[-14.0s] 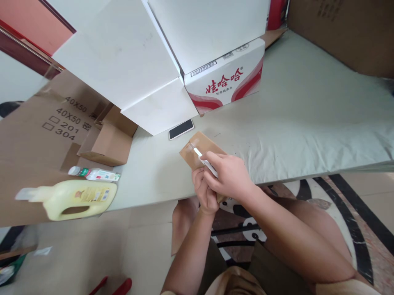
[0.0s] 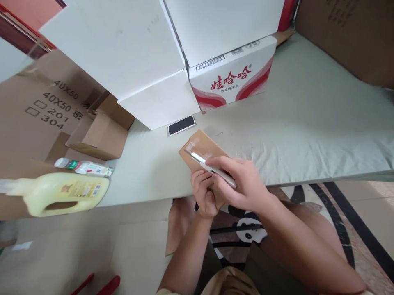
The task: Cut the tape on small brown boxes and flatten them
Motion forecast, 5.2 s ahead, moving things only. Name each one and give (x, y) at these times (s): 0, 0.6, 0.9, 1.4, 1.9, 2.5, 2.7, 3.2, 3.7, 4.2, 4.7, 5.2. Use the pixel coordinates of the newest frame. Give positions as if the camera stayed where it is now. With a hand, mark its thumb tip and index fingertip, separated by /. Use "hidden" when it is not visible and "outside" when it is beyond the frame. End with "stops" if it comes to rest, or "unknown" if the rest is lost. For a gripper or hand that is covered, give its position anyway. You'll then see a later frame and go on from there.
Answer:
small brown cardboard box: hidden (208, 171) (202, 170) (205, 162) (200, 163) (193, 162) (198, 160) (198, 159) (185, 166) (194, 164) (196, 160) (200, 160)
white utility knife: (212, 170) (231, 146) (221, 150) (224, 146) (223, 151) (215, 150) (217, 143) (216, 147) (208, 155) (224, 154) (226, 156) (232, 150)
right hand: (216, 177)/(205, 170) (231, 153)/(226, 153) (221, 160)/(218, 157) (227, 155)/(224, 153) (224, 160)/(221, 158) (215, 163)/(212, 160) (216, 162)/(213, 157) (219, 162)/(213, 158) (209, 168)/(205, 163) (225, 161)/(222, 151) (228, 165)/(224, 163) (233, 152)/(231, 156)

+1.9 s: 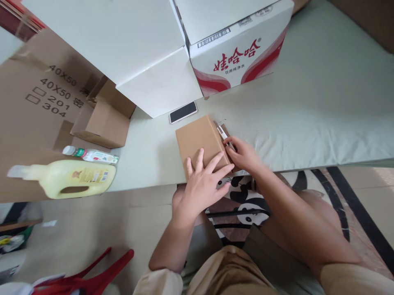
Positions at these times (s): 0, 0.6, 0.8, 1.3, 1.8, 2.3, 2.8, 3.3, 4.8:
small brown cardboard box: (202, 150) (194, 148) (199, 146) (200, 145) (186, 152) (196, 151) (198, 147) (201, 148) (202, 146)
white utility knife: (225, 138) (217, 136) (219, 129) (218, 133) (210, 141) (227, 141) (228, 143) (235, 137) (235, 142)
left hand: (226, 182)/(232, 167) (195, 178)/(191, 163) (198, 175)/(192, 153) (216, 173)/(211, 150) (172, 183)/(166, 163) (180, 169)/(177, 158) (184, 154)/(183, 158) (189, 151)/(188, 154) (188, 149)/(187, 151)
right hand: (227, 146)/(224, 145) (217, 149)/(214, 146) (218, 148)/(214, 143) (221, 148)/(215, 144) (211, 154)/(207, 150) (227, 148)/(224, 138) (230, 152)/(227, 150) (236, 139)/(233, 143) (236, 143)/(236, 150)

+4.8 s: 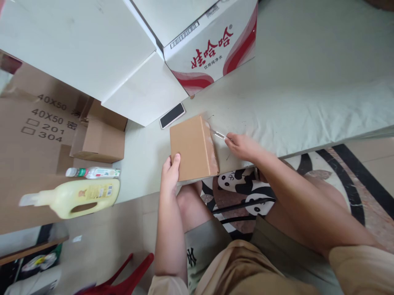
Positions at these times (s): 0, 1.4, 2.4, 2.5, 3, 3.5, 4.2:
small brown cardboard box: (193, 147) (194, 148) (195, 148) (196, 148) (196, 145) (198, 146) (185, 152)
white utility knife: (224, 138) (231, 146) (230, 150) (235, 149) (235, 163) (248, 127) (249, 124)
left hand: (178, 153)/(180, 154) (178, 153)/(181, 154) (178, 153)/(181, 153) (178, 153)/(182, 152) (178, 149)/(181, 151) (179, 149)/(182, 152) (165, 176)/(163, 168)
right hand: (225, 139)/(227, 146) (228, 148)/(230, 155) (227, 152)/(230, 159) (229, 152)/(231, 159) (231, 169)/(231, 172) (246, 135)/(244, 129) (216, 165)/(209, 141)

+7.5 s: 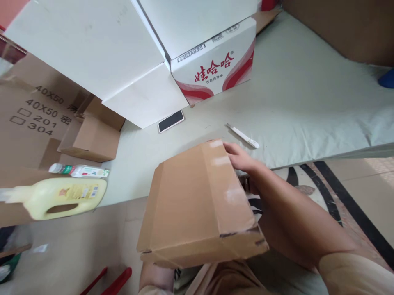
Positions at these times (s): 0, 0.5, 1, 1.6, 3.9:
small brown cardboard box: (198, 205) (179, 166) (209, 147) (195, 152) hidden
right hand: (214, 154)/(214, 156) (222, 138)/(217, 138) unknown

